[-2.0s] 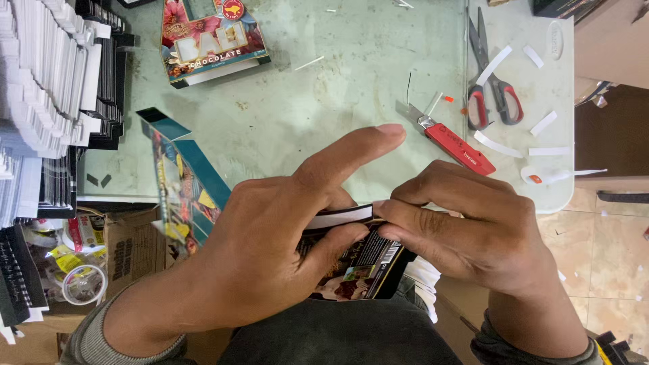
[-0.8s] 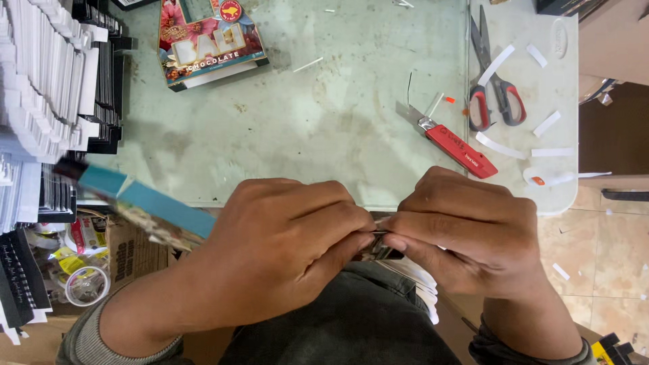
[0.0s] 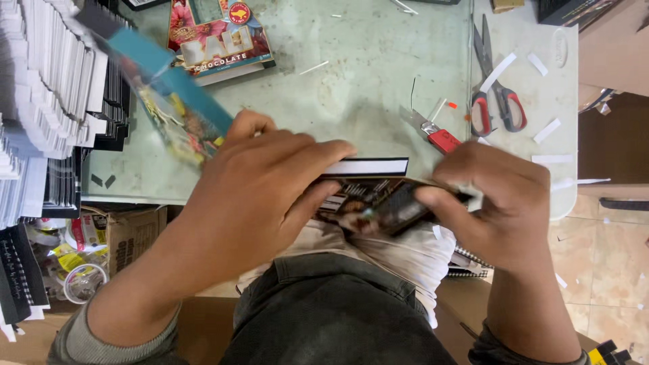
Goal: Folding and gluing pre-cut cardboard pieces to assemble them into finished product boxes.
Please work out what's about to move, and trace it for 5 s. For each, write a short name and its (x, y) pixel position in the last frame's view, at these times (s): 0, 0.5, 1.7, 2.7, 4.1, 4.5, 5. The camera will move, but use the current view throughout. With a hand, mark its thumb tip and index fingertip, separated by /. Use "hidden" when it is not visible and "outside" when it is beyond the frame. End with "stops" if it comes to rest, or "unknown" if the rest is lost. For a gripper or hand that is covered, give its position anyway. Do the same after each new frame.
printed chocolate box blank: (340, 188) (229, 140) (258, 161) (245, 179) (279, 136) (252, 122) (316, 165)
left hand: (334, 181)/(347, 155) (364, 194)/(379, 165) (299, 198)/(252, 165) (318, 224)/(311, 203) (330, 171)/(321, 167) (338, 165)/(326, 180) (319, 153)/(320, 163)
right hand: (417, 188)/(435, 193) (395, 195)/(405, 161) (368, 182)/(376, 163) (336, 203)/(343, 187) (335, 191)/(345, 186) (346, 189)/(361, 172) (358, 172)/(366, 143)

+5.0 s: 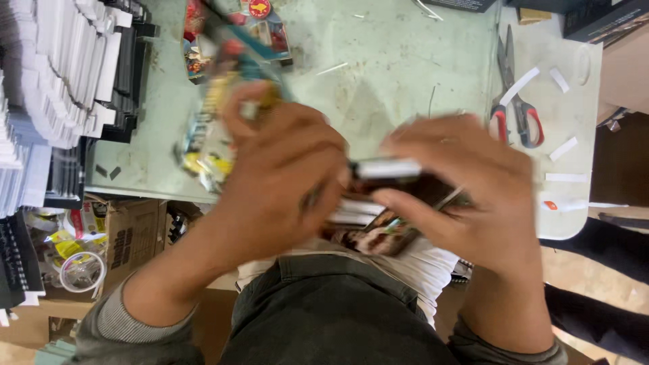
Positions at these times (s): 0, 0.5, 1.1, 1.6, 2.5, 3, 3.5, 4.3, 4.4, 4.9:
printed chocolate box blank: (340, 177) (324, 139) (329, 134) (327, 132) (328, 133) (338, 138) (313, 127) (353, 177) (352, 179) (353, 187)
red utility knife: (466, 163) (465, 162) (370, 196) (359, 166) (359, 153) (371, 157) (476, 169) (474, 155) (474, 152) (472, 135)
left hand: (345, 166)/(342, 175) (319, 118)/(316, 124) (326, 118)/(323, 126) (328, 117)/(322, 122) (329, 113)/(321, 122) (335, 112)/(329, 125) (303, 106)/(301, 114) (378, 148)/(369, 150) (382, 145)/(369, 154) (390, 141)/(374, 156)
right hand: (383, 189)/(394, 159) (463, 178)/(478, 150) (367, 220)/(376, 176) (367, 197)/(366, 153) (373, 193)/(367, 142) (382, 195)/(378, 145) (461, 179)/(487, 144) (382, 174)/(393, 141) (382, 175)/(395, 140) (392, 181)/(386, 157)

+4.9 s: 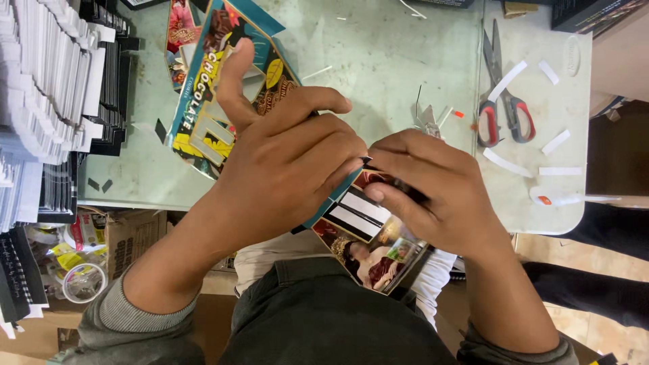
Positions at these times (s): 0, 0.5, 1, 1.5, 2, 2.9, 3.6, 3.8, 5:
printed chocolate box blank: (330, 193) (319, 163) (288, 169) (280, 176) (269, 177) (258, 183) (242, 173) (243, 172) (219, 172)
left hand: (362, 145)/(349, 161) (272, 196)/(256, 159) (329, 195)/(302, 172) (333, 203)/(304, 174) (319, 201)/(295, 177) (313, 202)/(281, 179) (303, 193)/(299, 177) (302, 194)/(297, 177) (274, 189)/(243, 165)
right hand: (369, 185)/(363, 160) (371, 180)/(371, 146) (360, 176)/(369, 151) (354, 185)/(354, 173) (362, 187)/(367, 162) (359, 189)/(351, 174) (368, 185)/(369, 168) (372, 186)/(366, 173) (374, 186)/(372, 183)

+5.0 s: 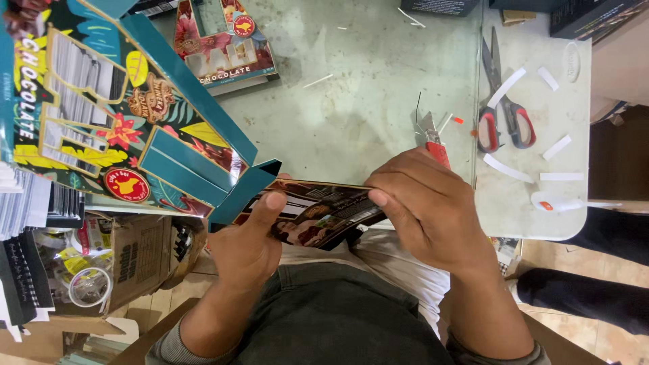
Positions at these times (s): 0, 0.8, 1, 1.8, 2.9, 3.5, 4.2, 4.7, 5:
printed chocolate box blank: (223, 177) (191, 137) (225, 133) (288, 95) (288, 104) (289, 102) (285, 99) (286, 119) (287, 125)
red utility knife: (436, 152) (436, 152) (436, 152) (436, 152) (436, 152) (436, 152) (440, 174) (411, 215) (399, 248)
left hand: (277, 194)/(247, 171) (210, 140)/(203, 120) (243, 139)/(245, 132) (287, 175)/(276, 152) (336, 182)/(334, 185) (349, 172)/(357, 153) (363, 191)/(362, 164) (354, 231)/(353, 184) (322, 216)/(329, 200)
right hand: (374, 191)/(372, 189) (366, 186)/(368, 165) (368, 178)/(368, 161) (367, 183)/(355, 176) (371, 165)/(382, 154) (371, 167)/(374, 155) (447, 185)/(447, 154) (378, 212)/(383, 194) (396, 244)/(385, 217)

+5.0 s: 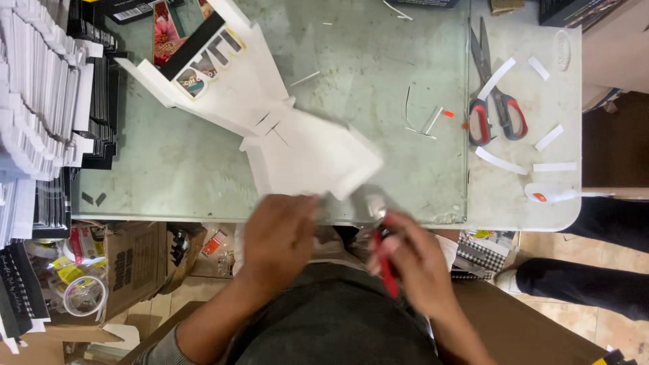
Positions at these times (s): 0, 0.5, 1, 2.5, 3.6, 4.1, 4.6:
printed chocolate box blank: (272, 124) (273, 113) (281, 118) (290, 105) (309, 111) (313, 113) (318, 107)
red utility knife: (384, 248) (351, 228) (367, 241) (368, 229) (357, 233) (350, 221) (400, 230)
left hand: (312, 216)/(319, 199) (292, 201)/(293, 197) (292, 205)/(298, 197) (295, 199)/(299, 190) (287, 197)/(295, 189) (301, 194)/(311, 185) (347, 236)/(347, 187)
right hand: (389, 241)/(378, 213) (346, 241)/(344, 193) (362, 245)/(357, 203) (362, 242)/(353, 196) (349, 240)/(341, 196) (341, 233)/(331, 193) (398, 236)/(379, 205)

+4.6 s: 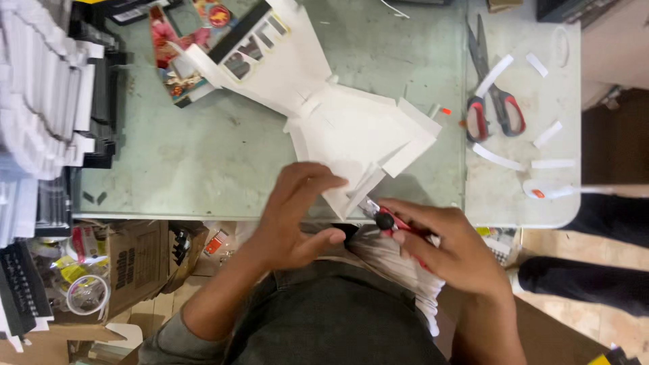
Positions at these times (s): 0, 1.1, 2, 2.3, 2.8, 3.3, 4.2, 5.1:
printed chocolate box blank: (314, 104) (265, 123) (262, 126) (263, 127) (287, 144) (309, 155) (316, 150) (328, 157)
red utility knife: (396, 226) (438, 165) stops
left hand: (344, 232)/(344, 184) (329, 194)/(340, 191) (330, 197)/(338, 195) (332, 196)/(338, 194) (283, 220)/(298, 217) (326, 218)/(334, 196) (332, 221)/(331, 214) (350, 280)/(313, 201)
right hand: (395, 233)/(376, 202) (363, 172)/(372, 154) (371, 165)/(361, 165) (369, 168)/(361, 160) (350, 194)/(372, 147) (334, 208)/(337, 176) (346, 220)/(339, 193) (354, 214)/(359, 181)

